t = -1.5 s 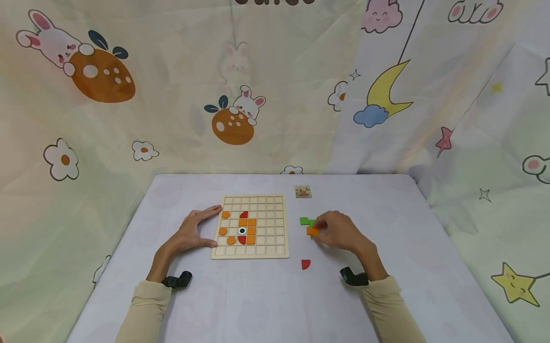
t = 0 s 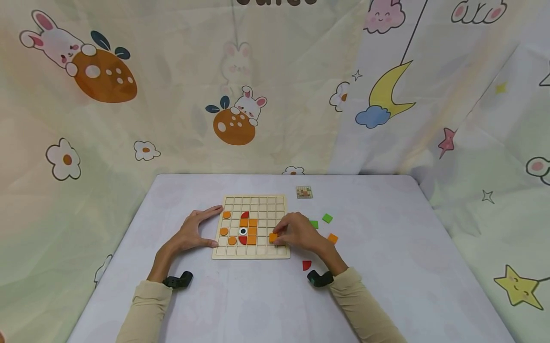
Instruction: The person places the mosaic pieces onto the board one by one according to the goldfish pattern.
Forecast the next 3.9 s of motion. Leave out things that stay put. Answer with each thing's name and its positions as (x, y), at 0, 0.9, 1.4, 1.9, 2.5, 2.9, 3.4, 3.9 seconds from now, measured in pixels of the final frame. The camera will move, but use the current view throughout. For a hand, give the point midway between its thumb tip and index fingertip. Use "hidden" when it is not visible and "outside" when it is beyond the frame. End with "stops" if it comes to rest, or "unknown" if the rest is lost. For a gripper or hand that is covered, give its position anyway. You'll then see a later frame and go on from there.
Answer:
orange square tile: (273, 238) (263, 240) stops
right hand: (275, 240) (264, 243) (261, 244) (260, 244) (277, 236) (298, 233) (313, 234) (312, 236)

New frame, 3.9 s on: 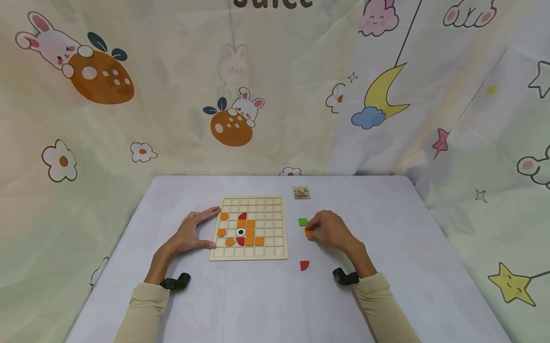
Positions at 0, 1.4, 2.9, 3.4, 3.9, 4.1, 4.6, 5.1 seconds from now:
orange square tile: (309, 232) (291, 232) (261, 231) stops
right hand: (309, 236) (293, 234) (261, 233) (262, 233) (260, 234) (260, 236) (272, 236) (310, 238)

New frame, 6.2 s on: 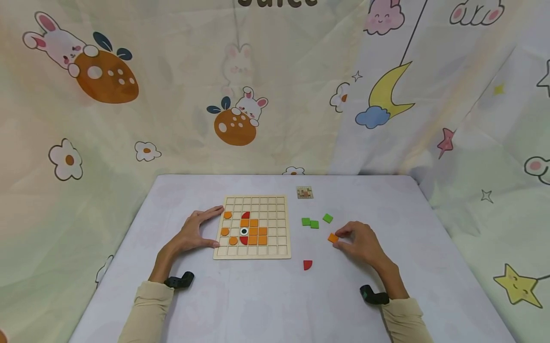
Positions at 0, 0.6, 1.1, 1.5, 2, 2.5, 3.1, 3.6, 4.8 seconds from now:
orange square tile: (333, 238) (328, 234) (316, 229) (304, 228) (289, 223) (280, 222) (271, 222) (267, 222) (263, 224)
right hand: (338, 242) (332, 237) (318, 232) (308, 230) (291, 225) (282, 223) (273, 223) (269, 223) (265, 223)

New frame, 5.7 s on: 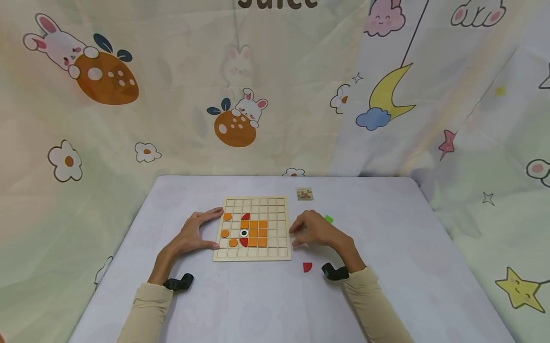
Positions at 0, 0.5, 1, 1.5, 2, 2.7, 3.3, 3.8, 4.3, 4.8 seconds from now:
red quarter-circle tile: (308, 267) (308, 267) (306, 265) (303, 261) (294, 247) (279, 241) (275, 242) stops
right hand: (293, 242) (310, 268) (309, 268) (305, 264) (295, 250) (280, 242) (276, 243) (274, 243) (275, 242) (294, 232)

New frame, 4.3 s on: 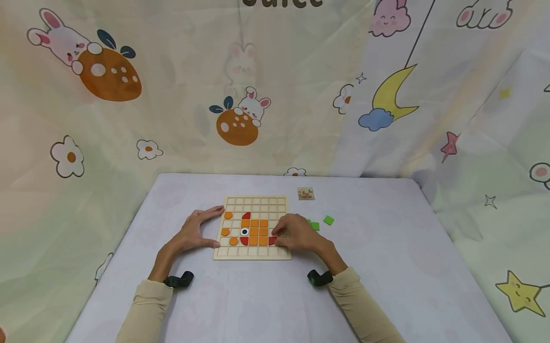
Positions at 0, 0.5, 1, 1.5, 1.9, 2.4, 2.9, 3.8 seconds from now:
green square tile: (315, 226) (315, 226) (315, 226) (315, 226) (315, 225) (303, 220) (287, 215) (282, 215)
right hand: (276, 241) (295, 232) (316, 229) (320, 229) (320, 227) (306, 222) (291, 216) (286, 215)

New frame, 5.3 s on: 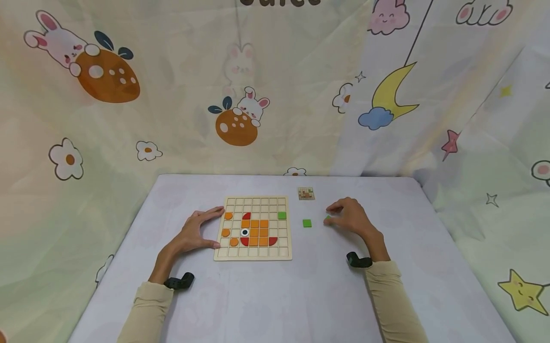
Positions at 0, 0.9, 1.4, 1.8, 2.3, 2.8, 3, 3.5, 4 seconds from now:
green square tile: (328, 220) (329, 219) (322, 217) (313, 216) (296, 214) (280, 214) (276, 214) stops
right hand: (328, 218) (334, 222) (326, 219) (317, 217) (299, 216) (283, 215) (279, 216) stops

